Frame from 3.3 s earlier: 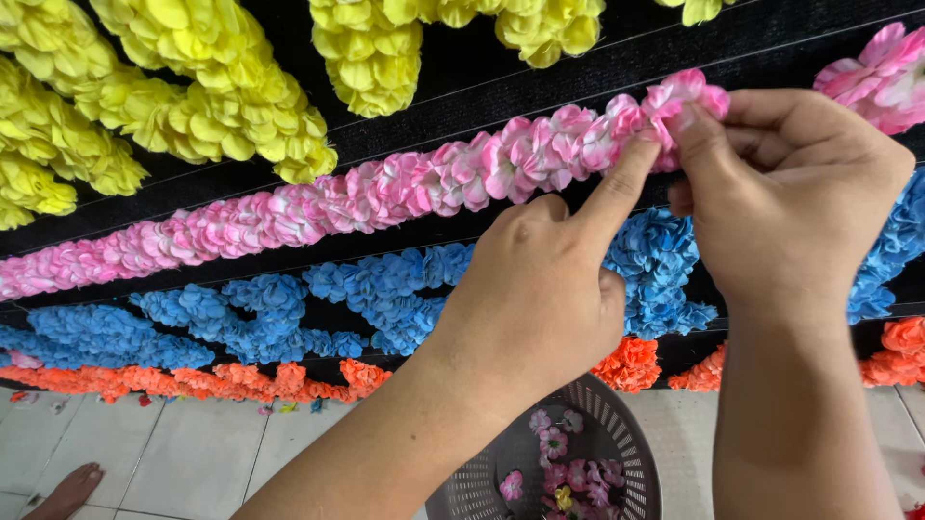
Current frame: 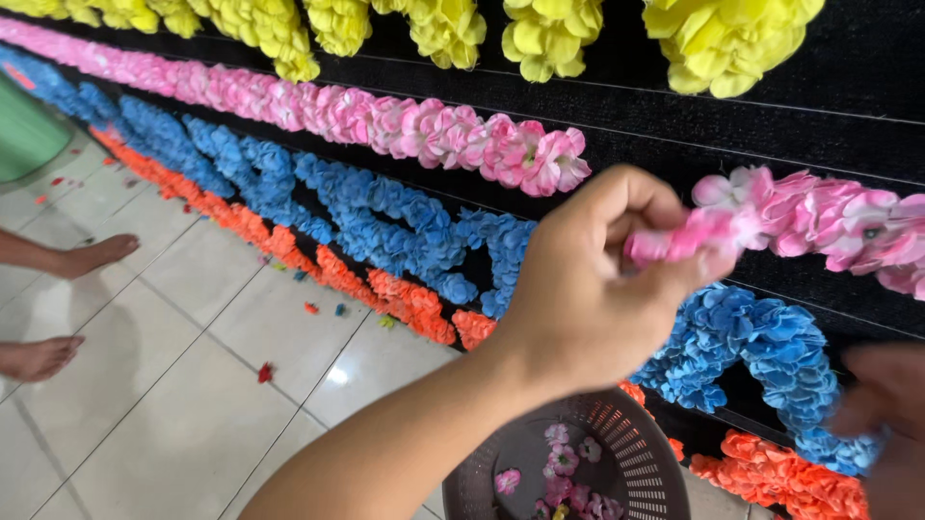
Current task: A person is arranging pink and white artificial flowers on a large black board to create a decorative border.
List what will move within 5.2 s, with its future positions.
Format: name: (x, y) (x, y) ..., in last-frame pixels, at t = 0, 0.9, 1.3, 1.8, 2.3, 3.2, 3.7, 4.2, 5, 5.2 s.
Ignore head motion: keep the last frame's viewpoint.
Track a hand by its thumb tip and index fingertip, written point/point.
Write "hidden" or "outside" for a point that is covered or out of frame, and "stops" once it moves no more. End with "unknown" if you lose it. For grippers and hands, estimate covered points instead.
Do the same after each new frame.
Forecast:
pink and white flower: hidden (557, 158) (524, 162) (524, 162) (524, 162) (524, 162) (524, 162) (524, 162) (524, 162) hidden
bright pink flower: (679, 238) (437, 207) (603, 183) (582, 173) stops
pink and white flower: hidden hidden hidden hidden (719, 292) (648, 215) (628, 185) stops
pink and white flower: hidden hidden hidden hidden hidden hidden (583, 259) (663, 196) stops
pink and white flower: hidden hidden hidden hidden hidden hidden hidden (581, 245) (696, 200) (696, 200)
left hand: (728, 276)/(688, 262) (467, 229)/(490, 243) (523, 281)/(571, 184) (542, 250)/(595, 177) (592, 316)/(630, 256) (533, 293)/(599, 183) (536, 249)/(534, 257) (525, 275)/(575, 221) (587, 281)/(630, 189) (617, 309)/(644, 260)
right hand: (856, 402)/(861, 358) (617, 152)/(629, 189) (666, 194)/(685, 201) (763, 242)/(706, 245) (694, 321)/(704, 316) (709, 205)/(705, 217) (630, 274)/(640, 271) (639, 272)/(681, 242) (923, 260)/(854, 271) (859, 328)/(864, 315)

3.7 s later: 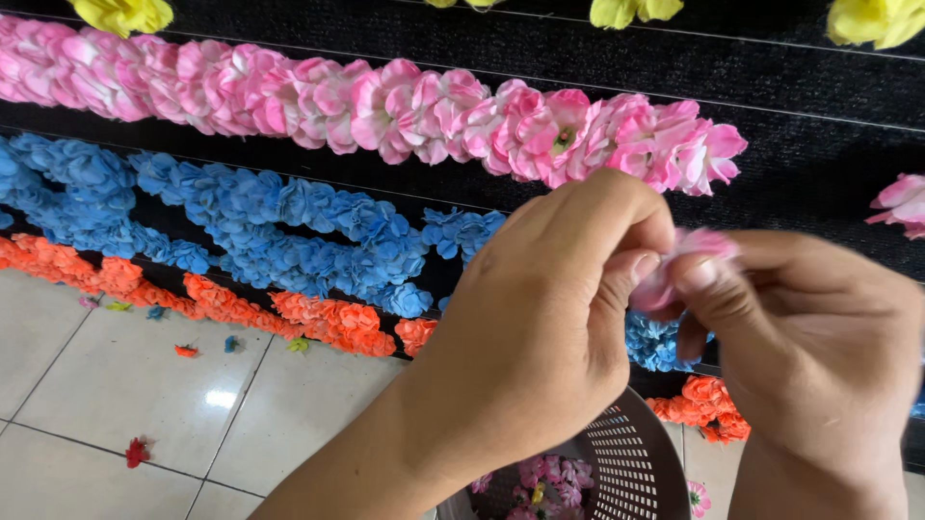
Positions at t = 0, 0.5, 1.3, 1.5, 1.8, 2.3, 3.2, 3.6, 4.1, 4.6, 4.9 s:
pink and white flower: (682, 267) (762, 173) stops
pink and white flower: hidden (666, 246) (783, 175) stops
pink and white flower: hidden hidden hidden outside (834, 287) (828, 161) (831, 180) (831, 180) (831, 180) hidden hidden
pink and white flower: hidden hidden hidden hidden hidden (683, 270) (877, 179) stops
pale pink flower: hidden hidden hidden hidden hidden hidden hidden outside (857, 357) (863, 173) (863, 179)
pink and white flower: hidden hidden hidden hidden hidden hidden hidden hidden hidden (801, 334) (800, 314)
left hand: (619, 264)/(648, 280) (587, 294)/(681, 220) (623, 279)/(708, 166) (738, 325)/(745, 255) (754, 316)/(732, 299) (688, 283)/(685, 280) (733, 345)/(745, 296) outside/(865, 265) (791, 365)/(781, 365) (749, 334)/(717, 336) (748, 316)/(712, 317)
right hand: (690, 267)/(689, 260) (710, 266)/(724, 220) outside/(915, 232) outside/(924, 276) (838, 349)/(850, 265) (799, 169)/(789, 205) outside outside (774, 382)/(782, 305) (834, 180)/(833, 212) (853, 156)/(859, 215)

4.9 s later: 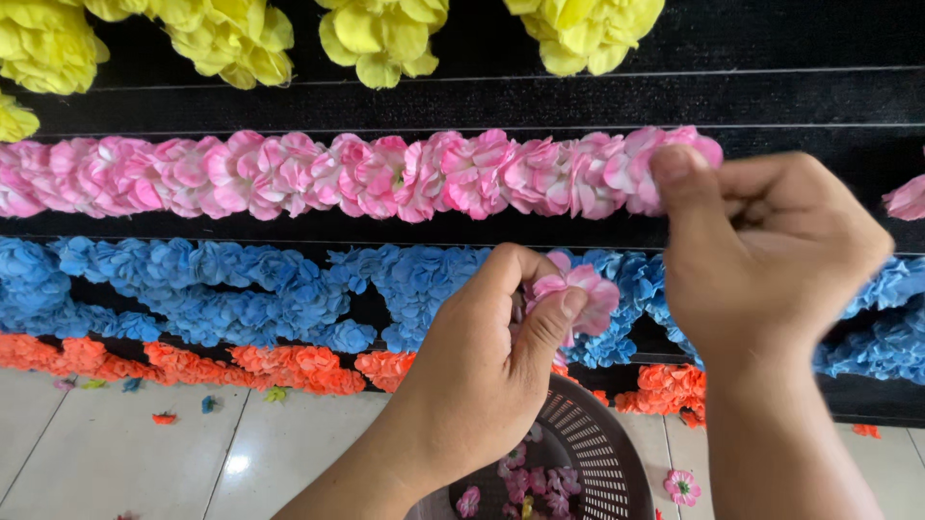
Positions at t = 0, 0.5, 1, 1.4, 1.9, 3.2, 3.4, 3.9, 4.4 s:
pink and white flower: (575, 298) (698, 245) (700, 175) (700, 175) (700, 175) hidden hidden hidden hidden
pink and white flower: hidden (573, 354) (567, 311) (736, 182) (747, 171) hidden hidden hidden hidden
pink and white flower: hidden hidden (577, 390) (550, 400) (789, 237) (746, 173) hidden hidden hidden
white flower with pink edges: hidden hidden hidden hidden hidden (875, 210) (776, 170) stops
pink and white flower: hidden hidden hidden hidden hidden (690, 291) (686, 276) (838, 201) (811, 161)
left hand: (578, 303)/(567, 307) (608, 345)/(607, 341) (624, 318)/(605, 293) (549, 357)/(578, 323) (621, 301)/(769, 198) (666, 305)/(725, 200) (666, 299)/(712, 183) (650, 312)/(770, 169) (719, 309)/(778, 218)
right hand: (675, 145)/(694, 195) (698, 255)/(693, 246) (594, 351)/(602, 309) (769, 173)/(767, 201) (819, 233)/(803, 245) (846, 217)/(836, 236) (760, 171)/(758, 202) (877, 190)/(875, 213) (858, 153)/(846, 188)

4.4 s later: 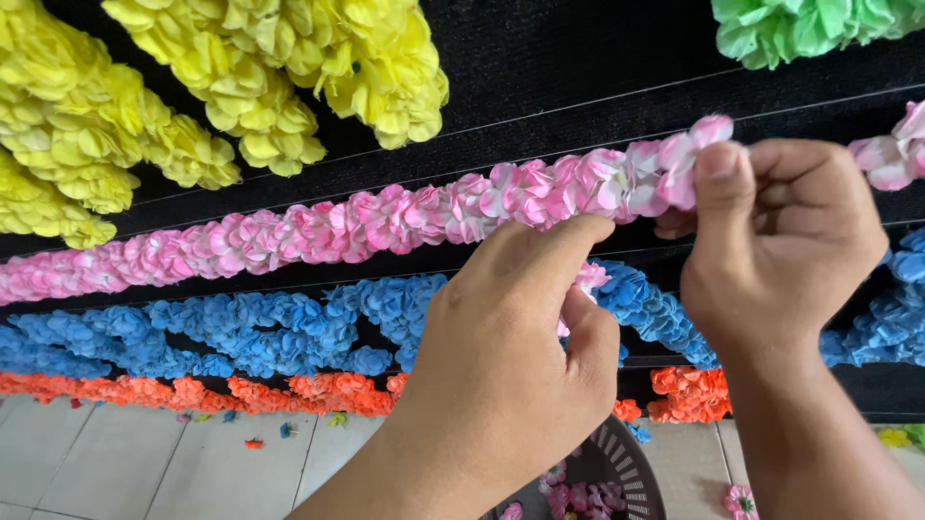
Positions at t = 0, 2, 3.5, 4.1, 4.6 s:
pink and white flower: hidden (681, 308) (814, 231) (835, 154) (835, 154)
left hand: (575, 311)/(608, 227) (694, 326)/(696, 287) (728, 290)/(802, 171) (722, 324)/(753, 219) outside/(838, 192)
right hand: (723, 149)/(733, 180) (736, 278)/(739, 268) (812, 239)/(781, 239) (916, 165)/(876, 208) outside

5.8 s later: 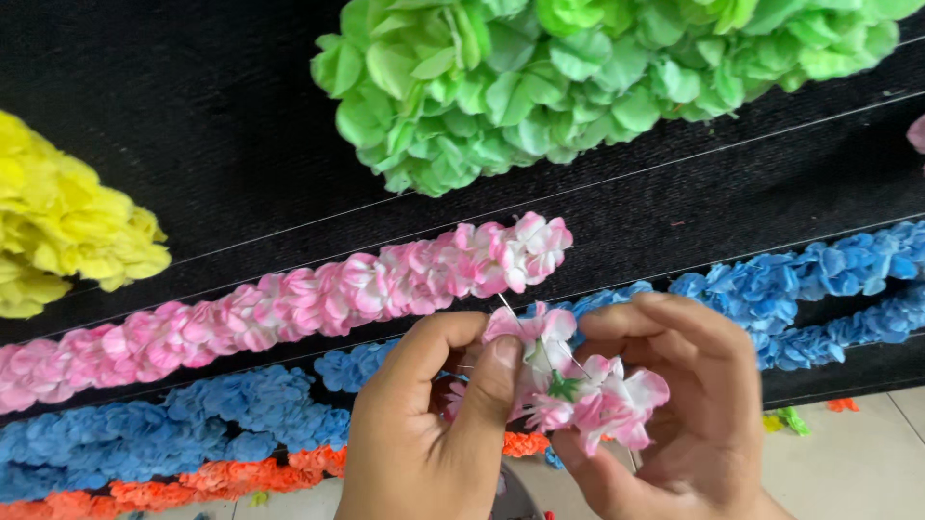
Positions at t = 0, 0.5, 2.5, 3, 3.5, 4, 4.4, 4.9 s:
bunch of pink and white flowers: (564, 378) (529, 402) (500, 358) hidden hidden hidden hidden hidden
pink and white flower: hidden hidden hidden hidden (603, 337) (607, 225) (611, 252) (611, 252)
pink and white flower: hidden hidden hidden hidden (480, 399) (515, 372) (728, 253) (656, 235)
left hand: (513, 357)/(519, 359) (543, 409)/(514, 370) (491, 386)/(520, 321) (522, 353)/(524, 353) (492, 402)/(489, 437) (510, 391)/(475, 443) (584, 375)/(600, 324) (385, 309)/(440, 295)
right hand: (562, 453)/(622, 324) (581, 474)/(577, 428) (582, 201)/(601, 242) unknown

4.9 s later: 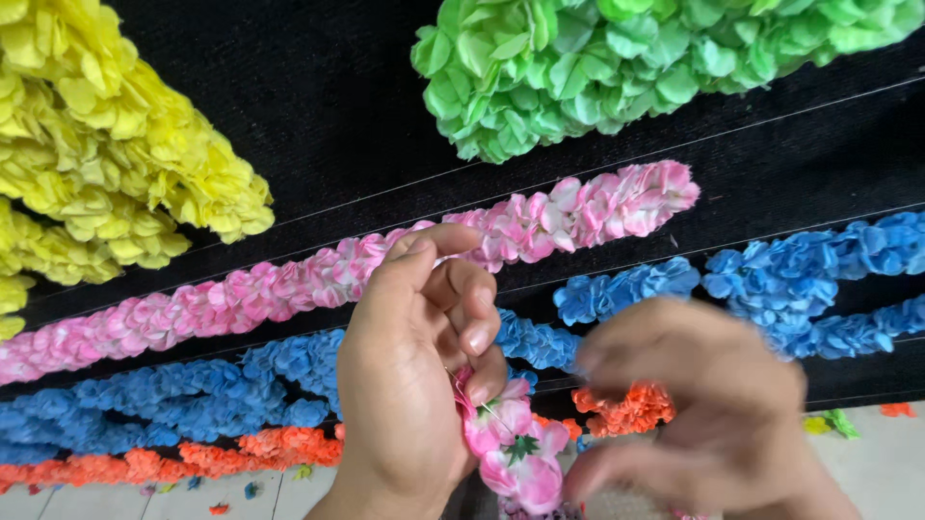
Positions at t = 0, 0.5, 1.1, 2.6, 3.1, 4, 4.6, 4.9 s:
brown perforated plastic basket: (535, 508) (535, 508) hidden outside (761, 465) (739, 442) stops
pink and white flower: (526, 462) (668, 316) (614, 193) stops
deep pink flower: (494, 412) (547, 316) (657, 283) hidden (659, 180) stops
pink and white flower: hidden hidden hidden hidden hidden (890, 291) (709, 176) (726, 174)
handful of pink flowers: hidden hidden hidden hidden hidden (833, 334) (682, 344) (686, 353)
left hand: (431, 261)/(475, 253) (578, 319)/(587, 314) (632, 299)/(650, 237) outside (656, 471)/(650, 435) (904, 316)/(823, 242) (667, 270)/(693, 266) (648, 261)/(695, 279)
right hand: (600, 410)/(597, 364) (701, 300)/(679, 309) (697, 247)/(702, 245) outside outside (916, 295)/(859, 242) (718, 194)/(716, 231) (765, 197)/(801, 240)

